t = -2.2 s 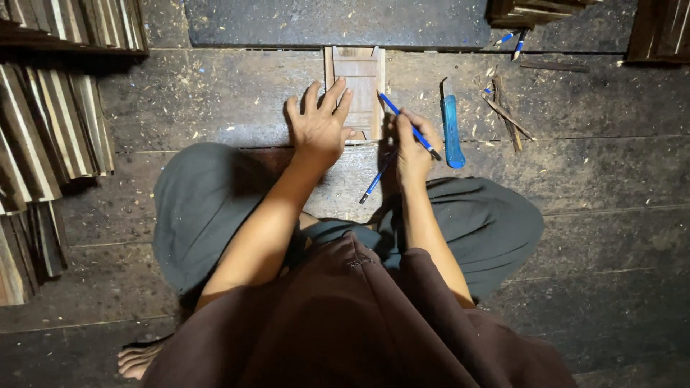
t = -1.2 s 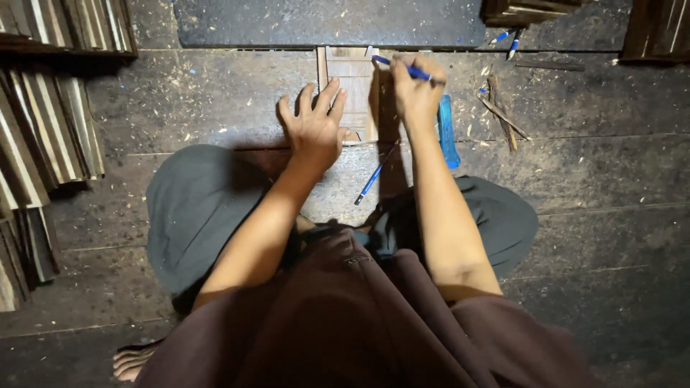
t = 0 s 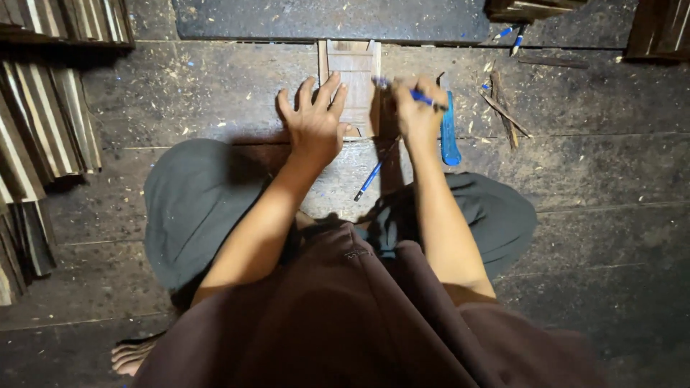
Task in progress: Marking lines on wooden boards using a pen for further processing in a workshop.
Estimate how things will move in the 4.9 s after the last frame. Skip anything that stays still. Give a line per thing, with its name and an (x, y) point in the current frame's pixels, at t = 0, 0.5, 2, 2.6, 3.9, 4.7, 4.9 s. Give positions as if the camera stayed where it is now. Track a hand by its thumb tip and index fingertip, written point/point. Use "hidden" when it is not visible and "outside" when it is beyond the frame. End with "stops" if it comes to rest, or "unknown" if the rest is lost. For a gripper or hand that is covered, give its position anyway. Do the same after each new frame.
blue pencil: (414, 95) (362, 183) (345, 156) (330, 116) (340, 178) (350, 180) (367, 185)
left hand: (343, 129)/(343, 91) (338, 108)/(338, 96) (344, 77)/outside (331, 66)/outside (372, 63)/outside (353, 80)/outside (349, 74)/outside
right hand: (395, 89)/(400, 92) (349, 173)/(347, 169) (327, 132)/(328, 115) (327, 107)/(320, 86) (326, 160)/(329, 159) (333, 152)/(335, 139) (340, 154)/(348, 153)

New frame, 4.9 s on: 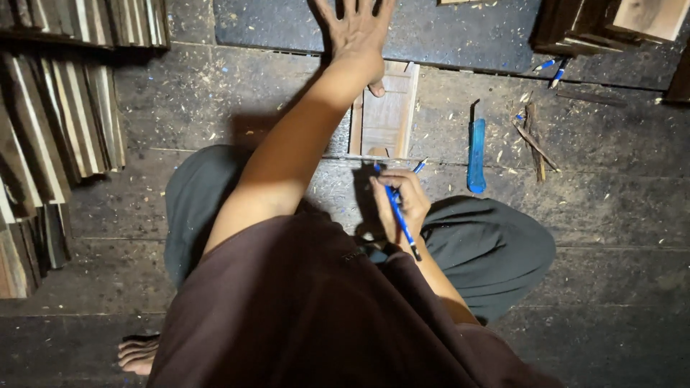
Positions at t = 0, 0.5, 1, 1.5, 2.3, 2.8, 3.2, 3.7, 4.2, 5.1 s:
blue pencil: (398, 213) (360, 132) (387, 163) (415, 196) (420, 94) (412, 80) (416, 64) (446, 29) (471, 60) (425, 30)
left hand: (385, 93)/outside (377, 93)/outside (361, 61)/outside (349, 65)/outside (375, 151)/(382, 104) (375, 149)/(380, 105) (380, 142)/(379, 95) (386, 153)/(379, 99) (383, 152)/(380, 100) (380, 152)/(379, 102)
right hand: (373, 180)/(381, 179) (353, 118)/(360, 101) (360, 95)/(365, 81) (399, 178)/(396, 176) (400, 77)/(407, 80) (387, 71)/(393, 75) (391, 62)/(396, 69) (422, 57)/(423, 54) (447, 50)/(457, 53) (411, 56)/(411, 47)

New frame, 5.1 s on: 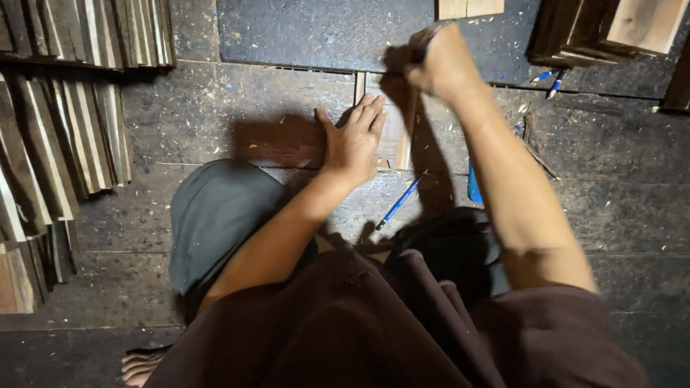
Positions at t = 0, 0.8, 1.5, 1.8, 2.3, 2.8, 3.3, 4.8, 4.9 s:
blue pencil: (425, 46) (395, 203) (387, 209) (395, 204) (392, 210) (386, 210) (395, 204) (437, 187) (424, 200)
left hand: (383, 164)/(381, 115) (344, 141)/(386, 111) (344, 144)/(385, 113) (380, 156)/(386, 111) (343, 146)/(387, 109) (357, 146)/(386, 113) (345, 148)/(389, 111) (368, 135)/(387, 113) (373, 127)/(387, 110)
right hand: (412, 71)/(412, 62) (385, 187)/(386, 192) (381, 192)/(381, 193) (392, 189)/(391, 186) (380, 192)/(378, 195) (384, 190)/(382, 191) (384, 183)/(384, 191) (405, 181)/(404, 188) (403, 190)/(406, 195)

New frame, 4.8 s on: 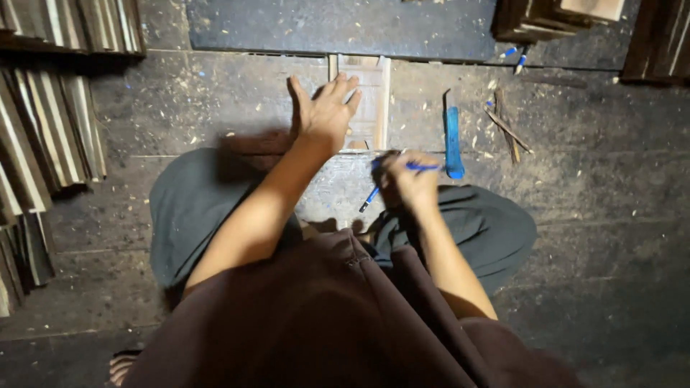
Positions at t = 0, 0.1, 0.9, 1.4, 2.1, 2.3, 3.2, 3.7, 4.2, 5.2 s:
blue pencil: (414, 166) (402, 179) (323, 130) (326, 145) (357, 132) (400, 121) (431, 122) (422, 118) (416, 127) outside
thin notched wooden template: (359, 103) (356, 106) (368, 105) (361, 102) (366, 101) (414, 106) (418, 111) (419, 105) (422, 101) (420, 115)
small wooden board: (359, 103) (359, 103) (359, 103) (359, 103) (359, 103) (359, 103) (340, 135) (40, 308) outside outside
small wooden board with dark streak: (592, 8) (592, 8) (592, 8) (592, 8) (592, 8) (592, 8) (592, 8) hidden hidden outside
left hand: (343, 118)/(360, 96) (348, 110)/(360, 93) (339, 54)/outside (343, 85)/outside (312, 100)/(300, 66) (332, 118)/(321, 81) (347, 191)/(314, 106) (91, 347)/outside outside (193, 218)/(83, 227)
right hand: (382, 162)/(382, 169) (382, 170)/(385, 175) (341, 103)/(334, 99) (334, 137)/(331, 127) (355, 143)/(384, 118) (391, 138)/(423, 123) (421, 145)/(436, 135) (418, 143)/(427, 134) (415, 146)/(421, 134) (554, 2)/outside

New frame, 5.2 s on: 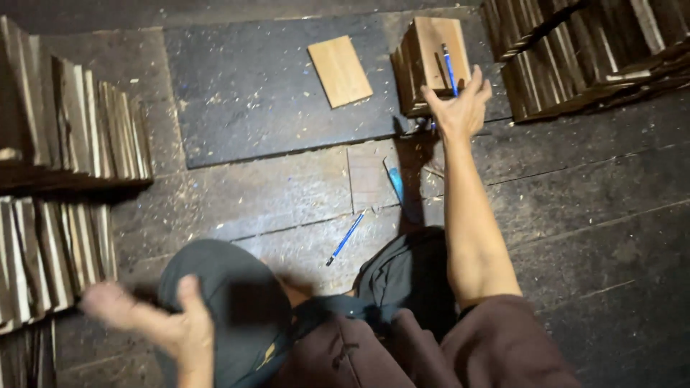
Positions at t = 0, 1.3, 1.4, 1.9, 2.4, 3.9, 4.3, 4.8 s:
blue pencil: (451, 75) (359, 225) (353, 229) (341, 200) (314, 205) (388, 177) (328, 184) (337, 193)
thin notched wooden template: (368, 180) (368, 180) (368, 180) (368, 180) (368, 180) (368, 176) (319, 184) (319, 186)
small wooden board with dark streak: (441, 54) (342, 167) (333, 175) (307, 191) (297, 191) (319, 184) stops
left hand: (184, 280)/(97, 295) (294, 207)/(292, 193) (293, 204)/(292, 193) (299, 205)/(285, 186) (285, 209)/(272, 190) (313, 227)/(300, 183) (313, 232)/(296, 182) (318, 227)/(307, 188)
right hand: (424, 86)/(477, 68) (390, 195)/(335, 200) (380, 200)/(327, 207) (312, 230)/(338, 204) (315, 229)/(321, 212) (356, 206)/(381, 188) (315, 216)/(336, 194) (332, 217)/(341, 205)

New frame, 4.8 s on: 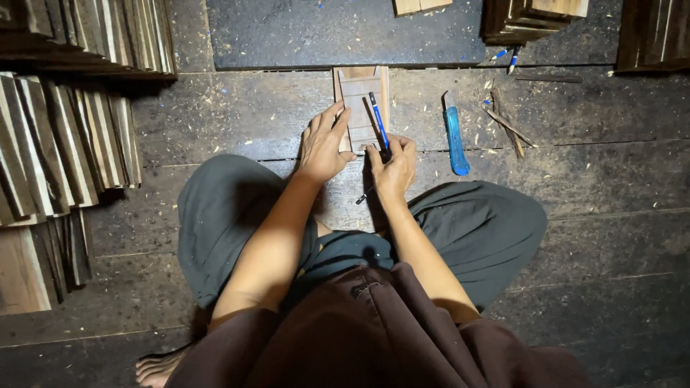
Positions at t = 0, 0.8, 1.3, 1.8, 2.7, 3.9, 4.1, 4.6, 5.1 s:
blue pencil: (379, 124) (376, 122) (421, 117) (444, 133) (414, 92) (403, 125) (387, 125) stops
thin notched wooden template: (362, 112) (364, 109) (363, 109) (362, 106) (362, 102) (364, 104) (362, 98) (362, 90) (361, 88)
left hand: (353, 159)/(349, 112) (352, 154)/(349, 109) (360, 153)/(350, 108) (367, 150)/(368, 122) (366, 143)/(364, 115) (350, 123)/(346, 105) (357, 127)/(344, 104) (356, 139)/(345, 100) (356, 143)/(345, 101)
right hand: (369, 150)/(382, 139) (370, 142)/(379, 133) (405, 121)/(400, 134) (448, 127)/(430, 125) (395, 76)/(398, 77) (383, 139)/(395, 128) (369, 150)/(386, 122) stops

